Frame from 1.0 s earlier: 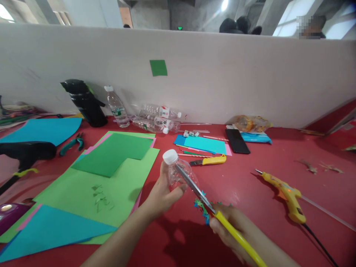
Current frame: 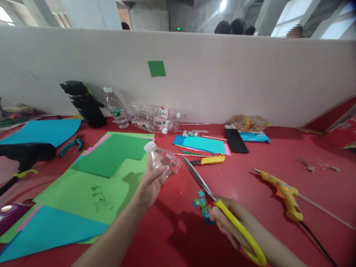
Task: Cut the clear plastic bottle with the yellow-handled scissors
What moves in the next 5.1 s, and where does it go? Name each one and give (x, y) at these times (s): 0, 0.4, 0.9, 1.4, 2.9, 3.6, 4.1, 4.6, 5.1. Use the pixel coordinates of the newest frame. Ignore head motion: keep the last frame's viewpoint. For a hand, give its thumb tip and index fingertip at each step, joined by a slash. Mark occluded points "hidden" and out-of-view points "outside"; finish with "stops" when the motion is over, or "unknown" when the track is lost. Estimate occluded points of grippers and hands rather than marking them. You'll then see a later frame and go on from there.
yellow-handled scissors: (217, 202) (212, 212) (213, 209) (213, 209) (214, 213) (214, 214) stops
left hand: (165, 165)/(161, 149) (162, 163)/(162, 152) (166, 165)/(165, 153) (169, 163)/(167, 156) (170, 164)/(168, 157) (170, 164)/(168, 157) (170, 163)/(168, 156) (170, 163)/(166, 154) (170, 166)/(164, 154)
right hand: (211, 205)/(216, 221) (204, 223)/(215, 222) (204, 219)/(218, 224) (206, 221)/(220, 226) (205, 221)/(218, 228) (207, 220)/(218, 229) (207, 219)/(218, 228) (210, 220)/(222, 231) (206, 222)/(216, 229)

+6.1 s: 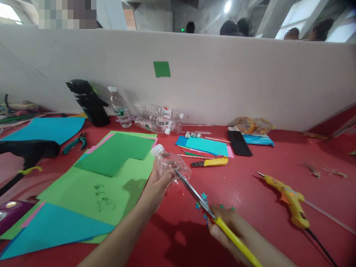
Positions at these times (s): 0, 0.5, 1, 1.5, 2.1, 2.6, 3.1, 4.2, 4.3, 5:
clear plastic bottle top with white cap: (171, 165) (173, 166) (174, 167) (175, 169) (175, 169) (177, 171) (179, 172) stops
left hand: (175, 168)/(169, 155) (175, 169)/(170, 155) (178, 172)/(172, 159) (180, 174)/(173, 161) (181, 175)/(173, 162) (182, 176)/(176, 162) (185, 180)/(180, 165) (186, 180)/(180, 165) (186, 181)/(180, 165) (184, 176)/(178, 162)
right hand: (208, 221)/(216, 231) (203, 224)/(218, 231) (208, 222)/(216, 231) (208, 222)/(219, 232) (207, 221)/(220, 231) (207, 222)/(221, 232) (211, 219)/(219, 234) (209, 218)/(223, 232) (208, 220)/(223, 231) (208, 219)/(218, 234)

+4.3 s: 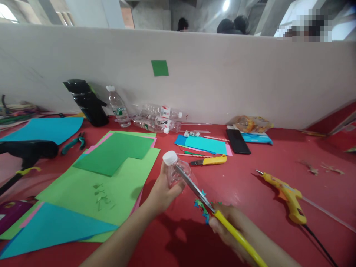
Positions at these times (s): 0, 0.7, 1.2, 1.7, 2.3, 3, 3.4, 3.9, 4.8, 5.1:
clear plastic bottle top with white cap: (179, 172) (178, 171) (171, 165) (164, 161) (165, 164) (164, 164) (167, 165) (169, 167) (168, 166) (167, 165)
yellow-handled scissors: (217, 214) (215, 211) (218, 203) (214, 207) (213, 210) (214, 216) (214, 216) (214, 215) (215, 217) (215, 219)
left hand: (184, 179)/(178, 163) (183, 175)/(176, 161) (171, 162)/(171, 156) (162, 161)/(163, 156) (163, 161)/(164, 157) (164, 157)/(167, 157) (167, 159)/(168, 159) (170, 160)/(170, 159) (169, 160)/(167, 159) (168, 160)/(166, 158)
right hand: (207, 217)/(221, 228) (206, 216)/(217, 231) (205, 208)/(219, 218) (204, 212)/(219, 221) (204, 214)/(218, 222) (207, 230)/(220, 233) (208, 228)/(220, 233) (209, 229)/(220, 233) (207, 221)/(220, 230) (205, 222)/(218, 229)

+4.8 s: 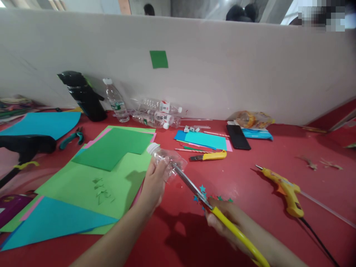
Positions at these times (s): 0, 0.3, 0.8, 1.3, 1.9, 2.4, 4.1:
clear plastic bottle top with white cap: (167, 161) (166, 160) (167, 160) (166, 160) (169, 161) (171, 163) (173, 166)
left hand: (169, 155)/(166, 154) (167, 155)/(165, 153) (167, 157)/(165, 154) (167, 157)/(165, 153) (168, 159)/(167, 156) (173, 161)/(170, 156) (179, 166)/(174, 159)

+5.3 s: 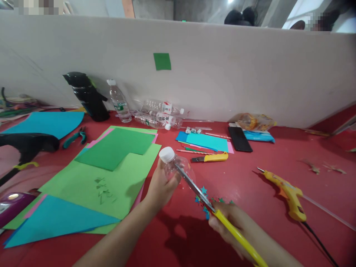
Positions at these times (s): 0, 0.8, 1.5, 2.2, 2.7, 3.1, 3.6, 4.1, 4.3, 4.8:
clear plastic bottle top with white cap: (177, 168) (177, 168) (173, 160) (171, 160) (166, 162) (163, 159) (166, 160) stops
yellow-handled scissors: (217, 214) (217, 212) (222, 197) (211, 209) (212, 207) (214, 209) (215, 209) (215, 211) stops
left hand: (180, 170)/(177, 160) (180, 172)/(176, 160) (171, 159)/(171, 153) (172, 156)/(172, 153) (167, 157)/(168, 156) (165, 153)/(166, 153) (168, 155)/(168, 154) stops
right hand: (207, 215)/(221, 226) (203, 216)/(219, 224) (208, 199)/(221, 212) (202, 214)/(218, 220) (202, 213)/(217, 218) (205, 223)/(217, 221) (209, 223)/(221, 226) (209, 223)/(219, 228) (206, 219)/(219, 225) (207, 218)/(220, 225)

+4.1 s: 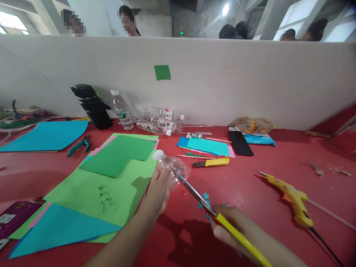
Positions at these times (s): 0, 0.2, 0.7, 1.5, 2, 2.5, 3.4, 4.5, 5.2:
clear plastic bottle top with white cap: (171, 168) (171, 167) (170, 166) (172, 167) (171, 166) (173, 168) (175, 170) stops

